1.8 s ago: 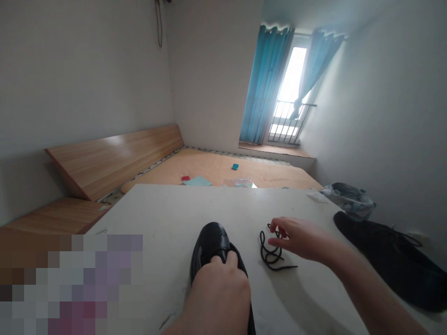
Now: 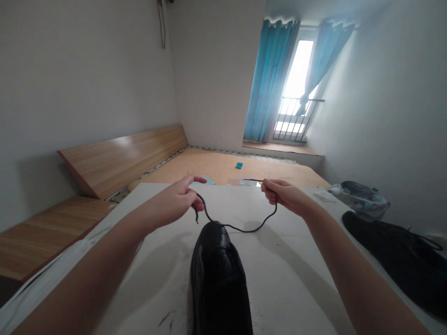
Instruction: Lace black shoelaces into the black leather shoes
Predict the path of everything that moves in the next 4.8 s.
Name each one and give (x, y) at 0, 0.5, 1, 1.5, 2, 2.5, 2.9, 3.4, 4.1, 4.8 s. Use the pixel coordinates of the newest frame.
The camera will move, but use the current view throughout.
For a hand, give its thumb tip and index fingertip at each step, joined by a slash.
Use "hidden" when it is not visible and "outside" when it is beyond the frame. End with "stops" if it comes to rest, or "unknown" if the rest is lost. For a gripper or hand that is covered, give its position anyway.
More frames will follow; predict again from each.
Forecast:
black shoelace: (241, 230) (243, 239) (239, 240) (243, 240) (241, 251) (242, 254) (242, 255) (244, 258) (264, 251) (259, 265)
black leather shoe: (219, 277) (220, 282) (219, 285) stops
left hand: (198, 199)/(208, 187) (226, 240)/(227, 252) (223, 255)/(229, 252) (229, 249)/(230, 253) (228, 248)/(229, 255) stops
right hand: (262, 181)/(263, 191) (241, 221)/(232, 224) (237, 237)/(234, 234) (246, 234)/(240, 244) (243, 247)/(245, 249) (238, 243)/(242, 246) (237, 243)/(241, 245) (242, 259)/(243, 254) (237, 256)/(244, 252) (243, 259)/(241, 255)

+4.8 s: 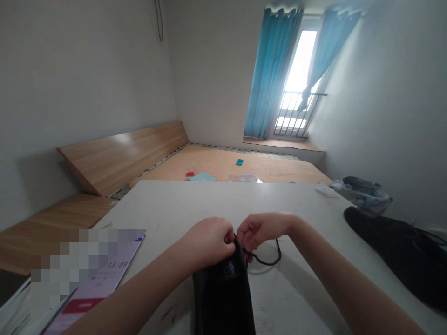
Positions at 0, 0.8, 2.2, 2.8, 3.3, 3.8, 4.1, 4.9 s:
black shoelace: (263, 262) (236, 236) (199, 217) (176, 259) (172, 270) (176, 272) (178, 273) (180, 273)
left hand: (229, 246)/(230, 252) (226, 208)/(220, 214) (189, 194)/(179, 204) (182, 234)/(183, 245) (192, 248)/(188, 258) unknown
right hand: (246, 256)/(243, 251) (230, 216)/(227, 219) (219, 223)/(216, 228) (204, 249)/(201, 245) (211, 257)/(203, 262) (217, 250)/(207, 247) (212, 251)/(207, 251) (217, 236)/(214, 238)

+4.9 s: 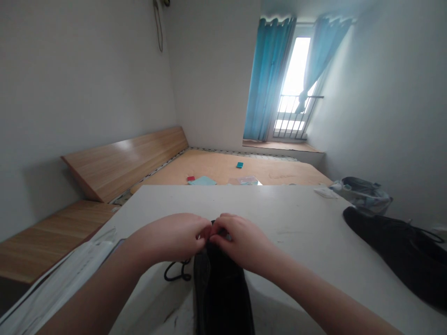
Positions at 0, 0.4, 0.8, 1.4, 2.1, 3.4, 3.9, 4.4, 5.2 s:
black shoelace: (182, 274) (227, 233) (227, 231) (230, 230) (230, 232) hidden (238, 210) (235, 214) (188, 246)
black leather shoe: (222, 284) (222, 278) (222, 278) (222, 278) (222, 278) (223, 280) (219, 277) (219, 275) (217, 281)
left hand: (206, 241)/(206, 250) (225, 198)/(225, 210) (229, 194)/(235, 198) (238, 199)/(241, 204) (238, 201)/(240, 200) (216, 240)/(229, 242) (223, 213)/(225, 229) (217, 178)/(206, 203) (198, 231)/(194, 242)
right hand: (217, 237)/(213, 239) (236, 194)/(226, 196) (235, 191)/(235, 190) (236, 191)/(241, 200) (232, 200)/(240, 210) unknown

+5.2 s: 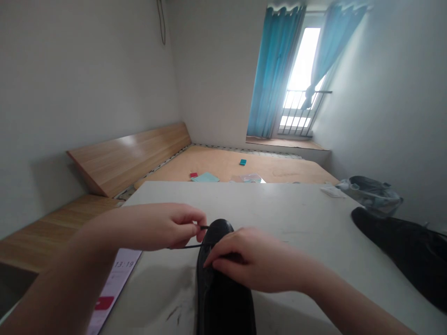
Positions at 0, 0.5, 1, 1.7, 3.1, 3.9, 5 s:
black shoelace: (192, 246) (212, 249) (213, 250) (216, 250) (244, 246) (255, 266) (243, 235)
black leather shoe: (223, 287) (224, 286) (223, 284) (229, 285) (230, 285) (230, 284) (230, 279)
left hand: (202, 230)/(198, 242) (206, 250)/(196, 261) (206, 255)/(195, 268) (207, 252)/(198, 266) (239, 262)/(231, 265) (241, 247)/(232, 259) (246, 193)/(248, 189)
right hand: (222, 260)/(207, 269) (234, 275)/(218, 282) (225, 254)/(217, 258) (223, 255)/(222, 256) (258, 248)/(257, 255) (247, 252)/(260, 262) (245, 192)/(245, 204)

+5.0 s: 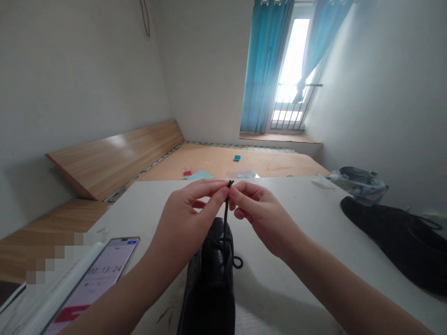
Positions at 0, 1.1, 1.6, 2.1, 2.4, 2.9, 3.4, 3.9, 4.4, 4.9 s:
black shoelace: (226, 233) (224, 240) (223, 243) (220, 250) (225, 223) (214, 228) (229, 215) (218, 244) (218, 249) (233, 258)
black leather shoe: (209, 280) (208, 282) (213, 282) (214, 286) (214, 286) (213, 288) (214, 280) (214, 280) (214, 280) (220, 282)
left hand: (229, 189)/(232, 185) (223, 239)/(235, 246) (215, 241)/(226, 247) (213, 244)/(222, 248) (215, 240)/(226, 247) (222, 263)/(222, 254) (237, 237)/(228, 249) (201, 178)/(185, 205) (193, 237)/(193, 250) (214, 255)/(217, 268)
right hand: (226, 188)/(228, 200) (225, 233)/(238, 249) unknown

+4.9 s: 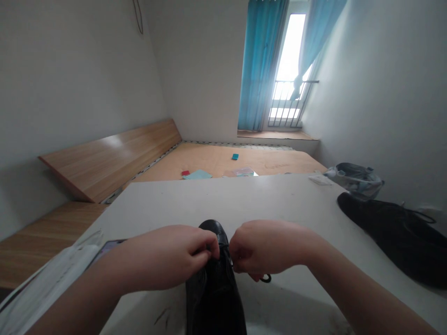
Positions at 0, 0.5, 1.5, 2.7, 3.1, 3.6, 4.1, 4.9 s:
black shoelace: (228, 259) (241, 262) (199, 267) (205, 255) (233, 236) (220, 247) (220, 254) (222, 228)
black leather shoe: (215, 284) (215, 289) (208, 294) (208, 287) stops
left hand: (209, 256)/(213, 269) (217, 266)/(216, 279) (181, 270)/(178, 292) (194, 263)/(186, 275) (221, 251)/(222, 285) (223, 216)/(211, 246) (208, 231)/(187, 258) (232, 233)/(226, 254)
right hand: (247, 267)/(257, 278) (233, 274)/(241, 267) (205, 274)/(206, 275) (207, 247)/(214, 253) (241, 176)/(235, 205) (238, 292)/(262, 313) (261, 251)/(279, 254) (217, 222)/(228, 240)

